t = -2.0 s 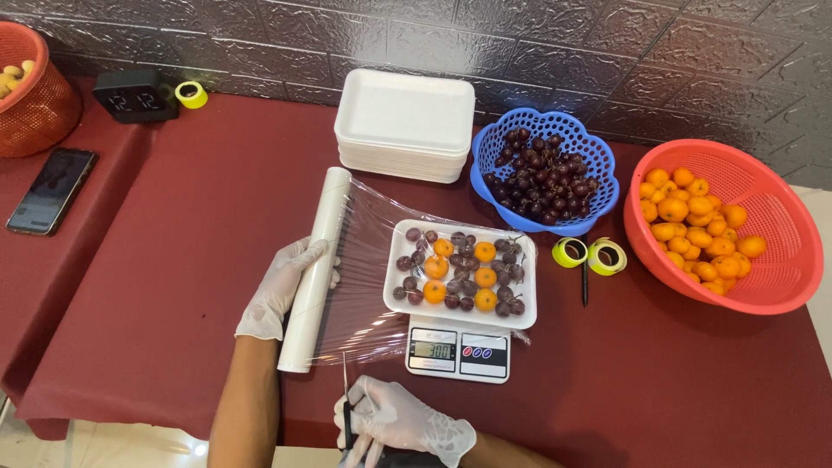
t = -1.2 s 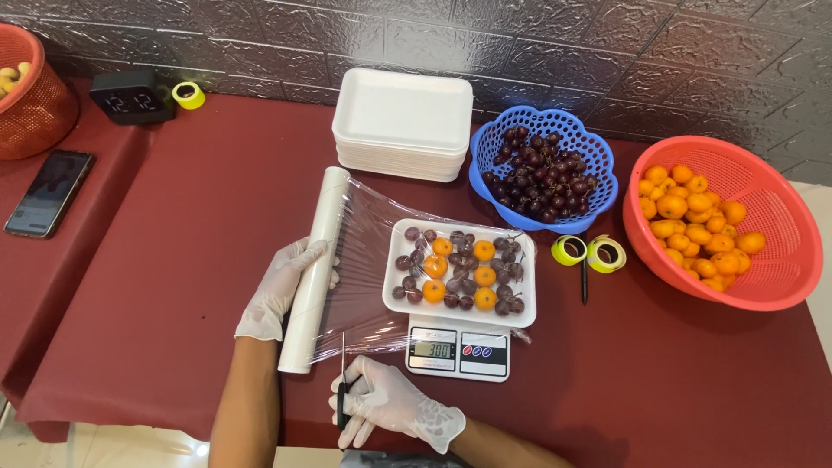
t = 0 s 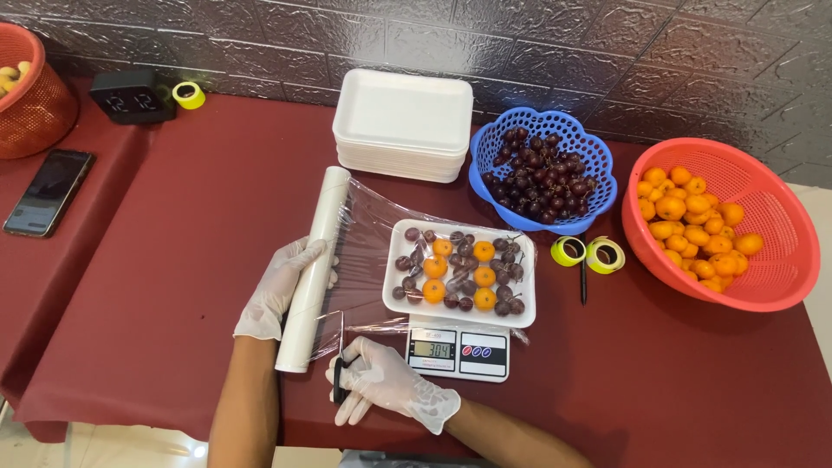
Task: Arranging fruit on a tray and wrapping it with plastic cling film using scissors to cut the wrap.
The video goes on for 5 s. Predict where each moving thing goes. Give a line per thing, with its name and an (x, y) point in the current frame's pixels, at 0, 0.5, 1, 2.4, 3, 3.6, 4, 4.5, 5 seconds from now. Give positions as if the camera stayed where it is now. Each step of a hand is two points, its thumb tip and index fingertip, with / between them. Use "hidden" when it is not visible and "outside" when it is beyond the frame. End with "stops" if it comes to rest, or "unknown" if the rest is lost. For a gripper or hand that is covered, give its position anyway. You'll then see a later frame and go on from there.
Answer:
black-handled scissors: (339, 363) (337, 350) (336, 337) (336, 309) (336, 298) (334, 287) (335, 280) (336, 276) (337, 267)
right hand: (324, 373)/(340, 371) (319, 356)/(337, 359) (318, 343)/(337, 345) (320, 312)/(331, 319) (318, 302)/(329, 308) (317, 286)/(329, 298) (319, 279)/(328, 293) (322, 270)/(329, 285) (324, 262)/(330, 279)

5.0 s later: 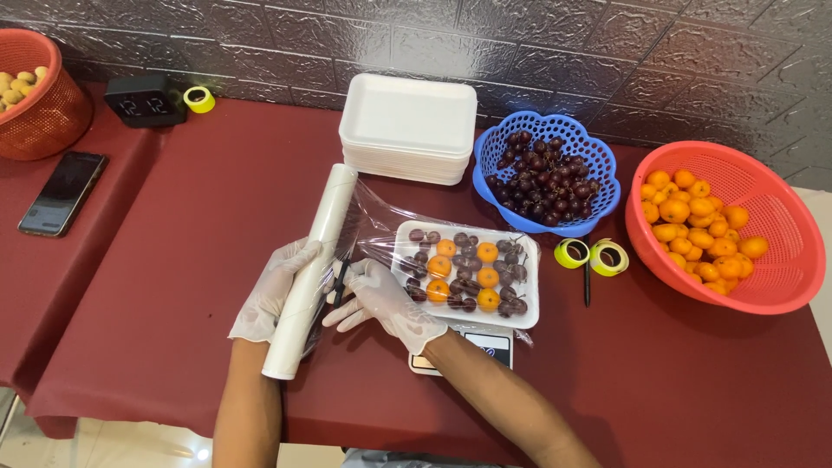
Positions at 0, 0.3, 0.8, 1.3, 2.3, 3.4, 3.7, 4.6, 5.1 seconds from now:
black-handled scissors: (343, 266) (344, 261) (346, 255) (348, 248) (352, 234) (354, 222) (355, 220) (361, 214) (431, 241)
right hand: (330, 261)/(336, 279) (331, 258)/(336, 276) (336, 254)/(340, 272) (339, 246)/(343, 263) (341, 225)/(344, 245) (345, 211)/(347, 230) (345, 209)/(347, 229) (351, 206)/(349, 222) (426, 239)/(413, 242)

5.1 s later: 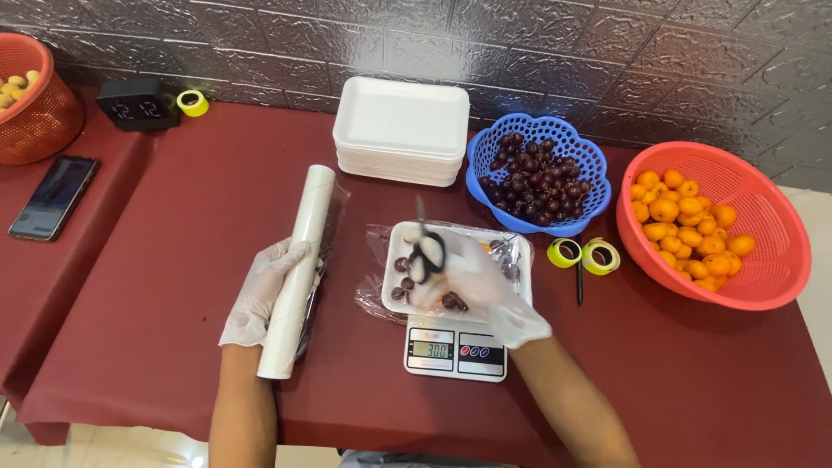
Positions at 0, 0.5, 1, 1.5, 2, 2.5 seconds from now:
roll of cling film: (299, 270) (301, 274) (307, 272) (313, 279) (313, 284) (318, 280)
black-handled scissors: (424, 241) (586, 298) (606, 326) (600, 323) (597, 325) (602, 332)
left hand: (316, 247)/(320, 246) (315, 247)/(314, 254) (324, 252)/(316, 250) (334, 254)/(318, 248) (333, 262)/(313, 265) (340, 282)/(325, 260)
right hand: (418, 238)/(406, 242) (578, 311)/(585, 295) (599, 340)/(611, 339) (595, 338)/(607, 345) (592, 341)/(603, 345) (564, 279)/(566, 258)

